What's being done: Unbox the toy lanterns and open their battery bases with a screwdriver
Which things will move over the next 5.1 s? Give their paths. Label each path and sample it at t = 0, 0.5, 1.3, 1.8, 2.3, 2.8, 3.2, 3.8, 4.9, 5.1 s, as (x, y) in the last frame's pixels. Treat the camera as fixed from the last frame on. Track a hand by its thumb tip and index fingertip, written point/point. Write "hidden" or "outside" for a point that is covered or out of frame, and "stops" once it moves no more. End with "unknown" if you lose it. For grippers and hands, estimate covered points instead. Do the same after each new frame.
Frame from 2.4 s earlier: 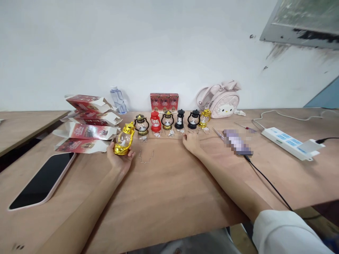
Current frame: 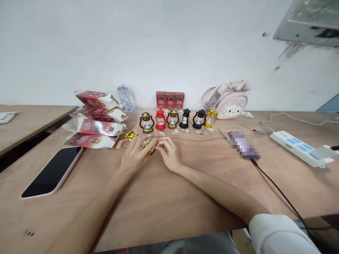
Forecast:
gold toy lantern: (142, 143) (137, 139) (133, 140) (139, 144) (140, 144) (140, 144) (142, 144) (142, 145) (143, 149) (142, 149)
small white battery cover: hidden hidden (143, 142) (150, 146) (151, 146) hidden hidden hidden (148, 152) (148, 152)
left hand: (150, 148)/(156, 140) (143, 143)/(149, 135) (143, 144)/(142, 134) (148, 148)/(148, 137) (148, 147)/(149, 137) (149, 147)/(148, 136) (149, 147)/(150, 137) (149, 147)/(151, 136) (151, 157)/(150, 140) (150, 154)/(148, 141)
right hand: (157, 146)/(157, 148) (157, 146)/(156, 149) (151, 150)/(149, 151) (151, 147)/(151, 146) (150, 148)/(152, 146) (152, 148)/(150, 148) (153, 149)/(151, 150) (153, 149)/(151, 149) (145, 163)/(145, 152) (146, 161)/(145, 151)

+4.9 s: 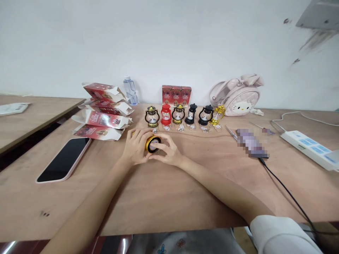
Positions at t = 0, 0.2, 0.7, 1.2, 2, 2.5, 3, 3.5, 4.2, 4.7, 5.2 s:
gold toy lantern: (148, 143) (148, 143) (148, 143) (149, 144) (146, 140) (143, 137) (147, 140) stops
left hand: (156, 150)/(155, 134) (156, 148)/(154, 135) (156, 149)/(155, 138) (157, 151)/(155, 138) (149, 143)/(152, 135) (146, 140)/(149, 132) (150, 142)/(154, 135) stops
right hand: (150, 156)/(150, 145) (151, 155)/(150, 144) (150, 155)/(151, 145) (150, 156)/(151, 145) (161, 139)/(159, 140) (160, 139)/(160, 140) (154, 143)/(153, 145) (155, 145)/(153, 147) (155, 145)/(154, 147) (155, 144)/(152, 141) (156, 144)/(153, 144)

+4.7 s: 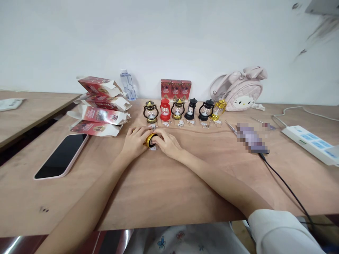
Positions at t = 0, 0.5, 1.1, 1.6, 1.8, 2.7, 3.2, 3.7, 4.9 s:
gold toy lantern: (147, 138) (147, 137) (146, 136) (145, 135) (144, 135) (146, 124) (153, 125) stops
left hand: (148, 139)/(153, 132) (149, 139)/(153, 131) (150, 139)/(153, 130) (145, 137)/(150, 129) (144, 136)/(150, 128) (148, 125)/(154, 129) (156, 126)/(158, 131) (154, 124)/(155, 127) (155, 151)/(152, 144)
right hand: (154, 140)/(151, 137) (155, 140)/(152, 140) (156, 138)/(153, 138) (156, 140)/(156, 141) (156, 141)/(156, 142) (158, 155)/(154, 153) (167, 159)/(168, 159) (165, 159)/(165, 159) (180, 104)/(177, 101)

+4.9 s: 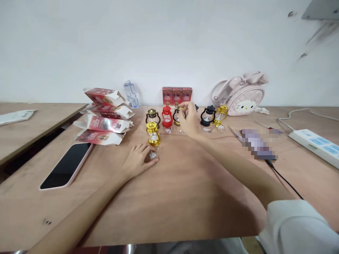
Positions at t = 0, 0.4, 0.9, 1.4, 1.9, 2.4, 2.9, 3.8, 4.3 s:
red cardboard lantern box: (167, 96) (167, 96) (166, 95) (192, 147) (187, 151) (183, 148) (183, 150) stops
left hand: (158, 159)/(155, 152) (156, 157)/(153, 152) (154, 159)/(155, 150) (177, 164)/(172, 144) (179, 157)/(175, 149) (172, 152)/(172, 145) (174, 153)/(172, 145) stops
right hand: (182, 112)/(179, 108) (173, 96)/(168, 85) (163, 96)/(167, 84) (207, 143)/(207, 136) (208, 143)/(200, 139) (205, 146)/(200, 140) (203, 150)/(200, 139) (206, 151)/(199, 139) (208, 149)/(200, 138)

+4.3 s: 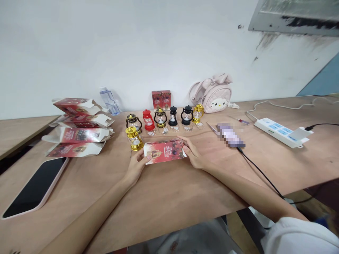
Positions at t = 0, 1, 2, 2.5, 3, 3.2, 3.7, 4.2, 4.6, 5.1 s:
red cardboard lantern box: (164, 151) (155, 146) (160, 149) (164, 151) (157, 144) (152, 145) (151, 160) (140, 159) (141, 162) (143, 162)
white toy lantern: hidden hidden hidden hidden (184, 136) (190, 134) (190, 140) stops
left hand: (152, 155)/(153, 150) (142, 149)/(148, 149) (147, 151)/(149, 149) (152, 156)/(152, 148) (151, 158)/(139, 143) (149, 160)/(131, 144) (159, 177)/(148, 165) (158, 169)/(164, 165) (160, 170)/(166, 166) (163, 173)/(166, 160)
right hand: (184, 146)/(178, 137) (188, 141)/(183, 131) (184, 153)/(178, 154) (180, 151)/(181, 155) (194, 132)/(192, 133) (204, 125)/(203, 126) (196, 131)/(194, 130) (172, 170)/(173, 157) (167, 176)/(171, 164) (171, 174)/(177, 165)

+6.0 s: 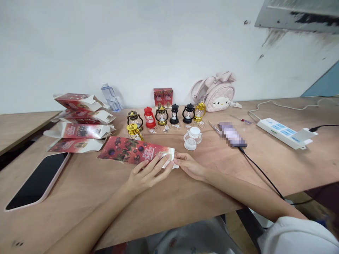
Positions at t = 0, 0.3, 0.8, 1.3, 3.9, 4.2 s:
red cardboard lantern box: (139, 152) (137, 148) (150, 151) (159, 176) (31, 168) (31, 168)
left hand: (163, 167)/(176, 167) (162, 164)/(172, 160) (156, 166)/(162, 161) (170, 191)/(175, 192) (151, 178)/(160, 176) (169, 166)/(169, 157)
right hand: (173, 161)/(172, 164) (175, 156)/(175, 161) (174, 167)/(172, 155) unknown

